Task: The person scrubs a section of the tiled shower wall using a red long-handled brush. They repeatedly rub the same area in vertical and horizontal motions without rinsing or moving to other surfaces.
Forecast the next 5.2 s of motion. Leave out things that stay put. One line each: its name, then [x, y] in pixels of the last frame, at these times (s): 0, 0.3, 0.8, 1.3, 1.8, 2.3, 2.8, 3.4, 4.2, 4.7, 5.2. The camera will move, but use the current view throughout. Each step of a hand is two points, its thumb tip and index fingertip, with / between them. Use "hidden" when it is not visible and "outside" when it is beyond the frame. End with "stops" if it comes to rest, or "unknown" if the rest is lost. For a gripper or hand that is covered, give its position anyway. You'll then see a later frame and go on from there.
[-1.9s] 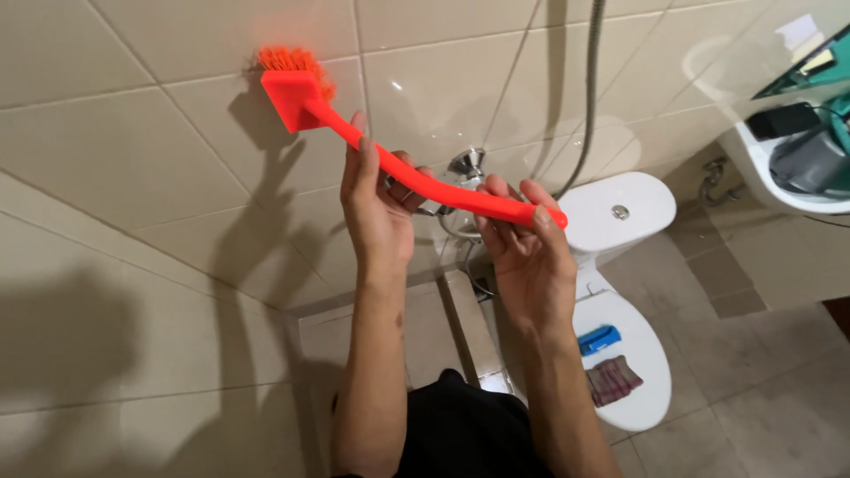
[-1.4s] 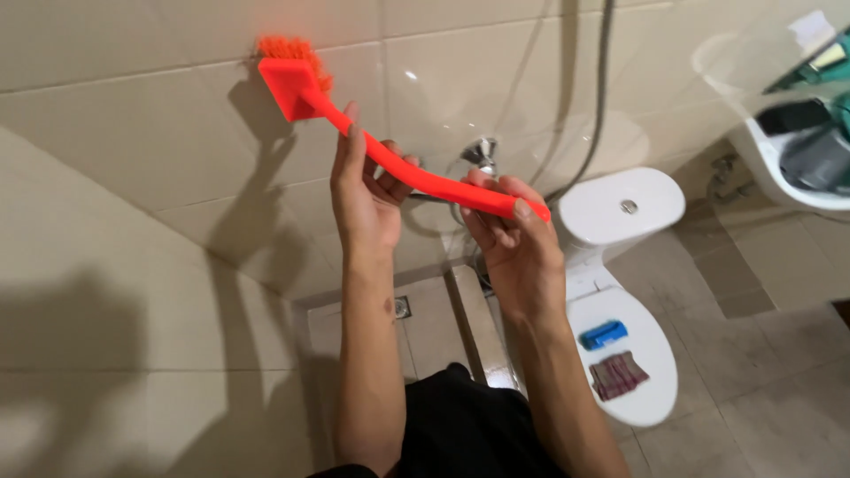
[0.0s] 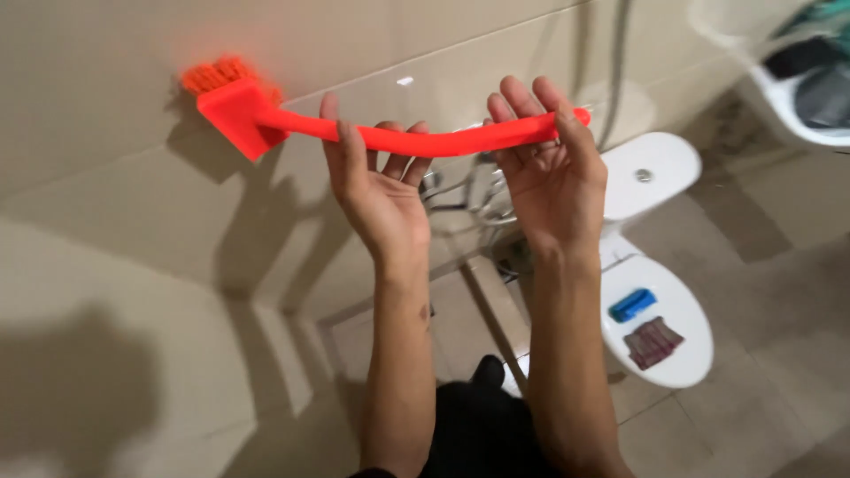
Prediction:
red long-handled scrub brush: [375, 138] [465, 103] [533, 140] [530, 116] [507, 146] [500, 142] [501, 120] [539, 53] [484, 114] [487, 65] [474, 78]
left hand: [339, 128]/[329, 97] [445, 85]/[428, 51] [518, 123]/[506, 103] [537, 114]/[520, 81] [516, 154]/[501, 124] [518, 173]/[501, 136] [530, 165]/[506, 121] [567, 107]/[551, 54] [503, 146]/[492, 113] [507, 98]/[502, 63] [490, 104]/[494, 84]
right hand: [572, 110]/[540, 80] [665, 145]/[630, 114] [681, 202]/[654, 186] [647, 220]/[650, 198] [559, 263]/[581, 234] [552, 263]/[567, 232] [540, 262]/[554, 229] [554, 226]/[573, 187] [533, 240]/[543, 204] [537, 219]/[550, 176] [514, 228]/[527, 190]

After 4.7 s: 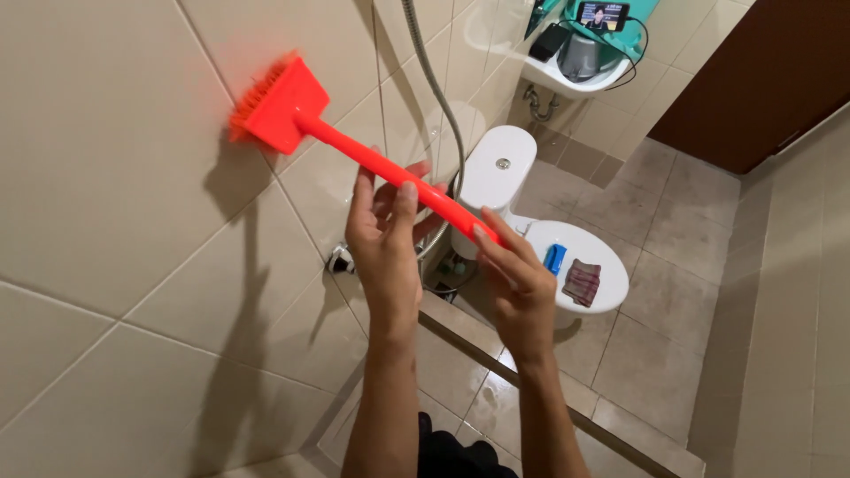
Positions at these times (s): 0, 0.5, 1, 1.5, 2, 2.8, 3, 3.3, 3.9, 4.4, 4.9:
red long-handled scrub brush: [371, 159] [364, 173] [368, 186] [371, 146] [373, 190] [386, 182] [394, 175] [391, 186] [396, 185] [398, 180] [398, 194]
left hand: [405, 183]/[383, 150] [392, 193]/[384, 169] [399, 207]/[387, 181] [416, 188]/[393, 148] [410, 217]/[396, 189] [424, 214]/[410, 185] [430, 206]/[422, 182] [424, 215]/[409, 185] [431, 213]/[416, 183] [433, 212]/[421, 183] [430, 220]/[421, 195]
right hand: [482, 264]/[474, 226] [466, 279]/[460, 244] [465, 276]/[459, 244] [471, 262]/[470, 227] [474, 281]/[466, 253] [479, 288]/[477, 259] [484, 283]/[481, 253] [484, 285]/[478, 256] [490, 284]/[485, 255] [491, 288]/[485, 256] [490, 292]/[484, 263]

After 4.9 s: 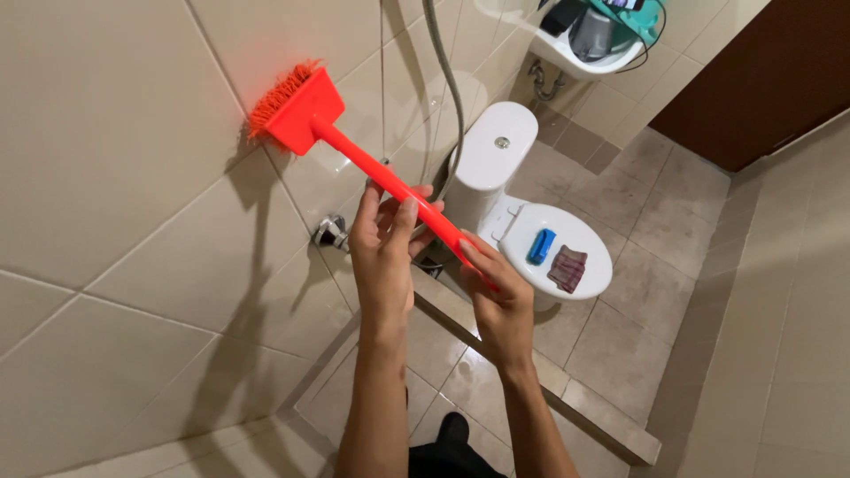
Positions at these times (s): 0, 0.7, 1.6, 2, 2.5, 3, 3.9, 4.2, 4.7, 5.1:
red long-handled scrub brush: [373, 169] [367, 157] [380, 153] [378, 152] [386, 171] [392, 156] [394, 165] [401, 159] [399, 171] [405, 166]
left hand: [406, 197]/[399, 171] [407, 191]/[392, 157] [420, 189]/[407, 156] [416, 186]/[402, 155] [421, 200]/[416, 180] [431, 194]/[420, 163] [432, 201]/[421, 172] [439, 197]/[430, 168] [434, 200]/[429, 174] [441, 199]/[435, 172]
right hand: [468, 274]/[463, 244] [467, 268]/[465, 233] [475, 266]/[473, 232] [477, 263]/[471, 232] [486, 275]/[474, 242] [488, 272]/[483, 238] [487, 275]/[481, 242] [492, 273]/[488, 241] stops

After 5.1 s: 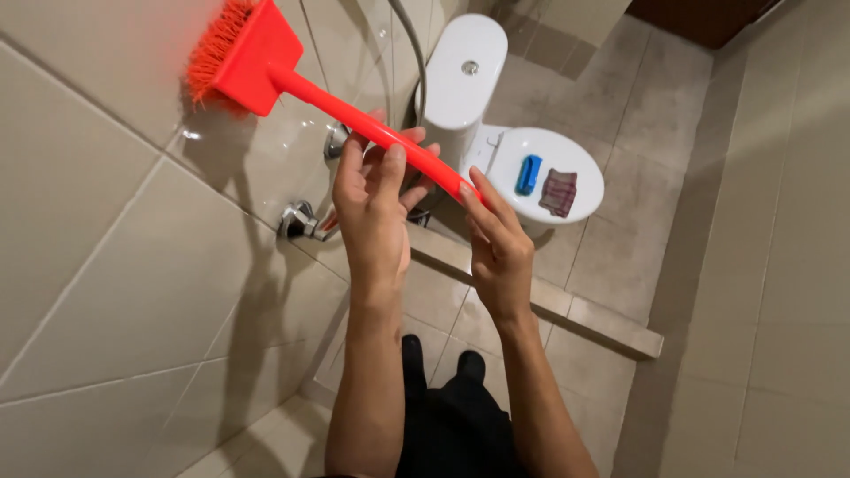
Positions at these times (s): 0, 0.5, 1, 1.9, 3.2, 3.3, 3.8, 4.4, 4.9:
red long-handled scrub brush: [345, 114] [345, 113] [351, 121] [343, 127] [340, 131] [341, 135] [337, 133] [344, 127] [334, 123]
left hand: [393, 146]/[383, 115] [398, 150]/[390, 118] [397, 156]/[389, 125] [389, 159]/[384, 127] [379, 162]/[380, 135] [378, 163]/[380, 137] [378, 165]/[375, 133] [383, 158]/[382, 131] [377, 155]/[376, 123]
right hand: [471, 219]/[462, 185] [473, 224]/[465, 189] [474, 225]/[465, 192] [473, 224]/[463, 192] [467, 232]/[457, 201] [465, 235]/[455, 201] [463, 233]/[458, 202] [466, 230]/[457, 200] [472, 229]/[457, 195]

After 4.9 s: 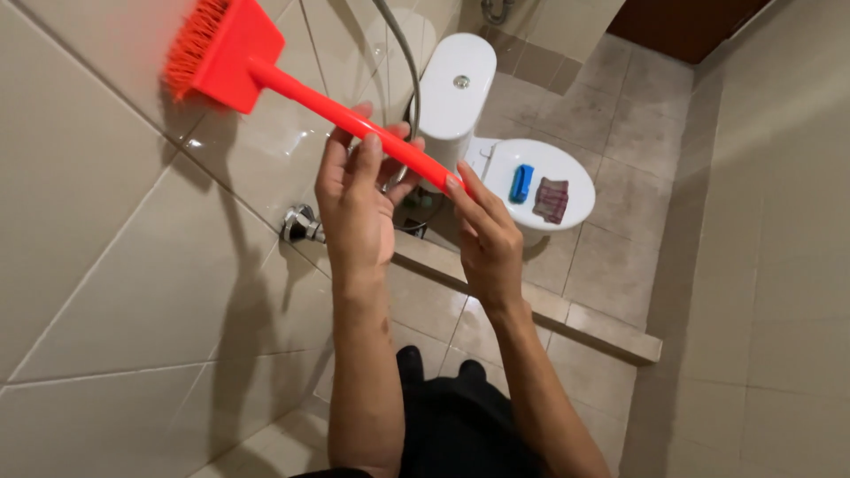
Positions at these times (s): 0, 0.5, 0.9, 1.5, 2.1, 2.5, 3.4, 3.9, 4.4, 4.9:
red long-handled scrub brush: [325, 108] [338, 114] [341, 111] [340, 109] [341, 95] [346, 103] [340, 105] [353, 118] [353, 126] [355, 118]
left hand: [369, 139]/[368, 108] [374, 141]/[374, 114] [378, 139]/[378, 111] [377, 135]/[377, 109] [380, 126]/[379, 100] [385, 132]/[384, 107] [382, 135]/[381, 109] [390, 147]/[388, 124] [390, 154]/[387, 131] [391, 148]/[391, 121]
right hand: [465, 213]/[450, 178] [460, 217]/[451, 184] [462, 211]/[456, 179] [462, 213]/[456, 178] [465, 206]/[458, 167] [464, 211]/[459, 174] [462, 210]/[456, 175] [463, 222]/[459, 189] [461, 228]/[457, 195] [465, 224]/[460, 190]

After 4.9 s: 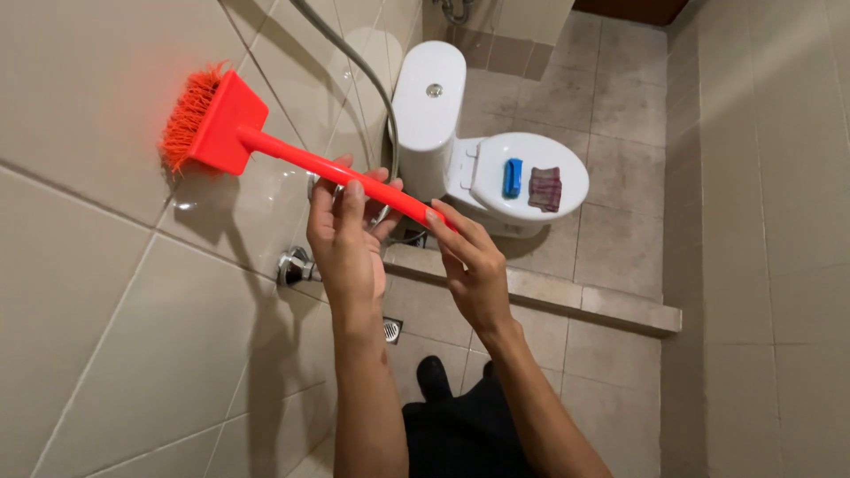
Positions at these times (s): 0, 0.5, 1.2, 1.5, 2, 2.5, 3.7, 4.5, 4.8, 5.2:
red long-handled scrub brush: [311, 162] [314, 161] [305, 158] [311, 165] [306, 139] [311, 152] [317, 147] [307, 124] [309, 121] [314, 131]
left hand: [351, 184]/[348, 157] [351, 183]/[350, 158] [343, 177]/[339, 150] [344, 179]/[340, 154] [345, 159]/[341, 133] [347, 173]/[345, 146] [354, 166]/[351, 142] [350, 145]/[344, 118] [352, 143]/[348, 118] [354, 153]/[351, 129]
right hand: [441, 242]/[427, 212] [441, 239]/[430, 210] [445, 229]/[429, 200] [447, 232]/[429, 202] [449, 215]/[432, 186] [448, 226]/[436, 197] [451, 228]/[437, 193] [447, 208]/[433, 173] [446, 210]/[432, 171] [444, 214]/[433, 179]

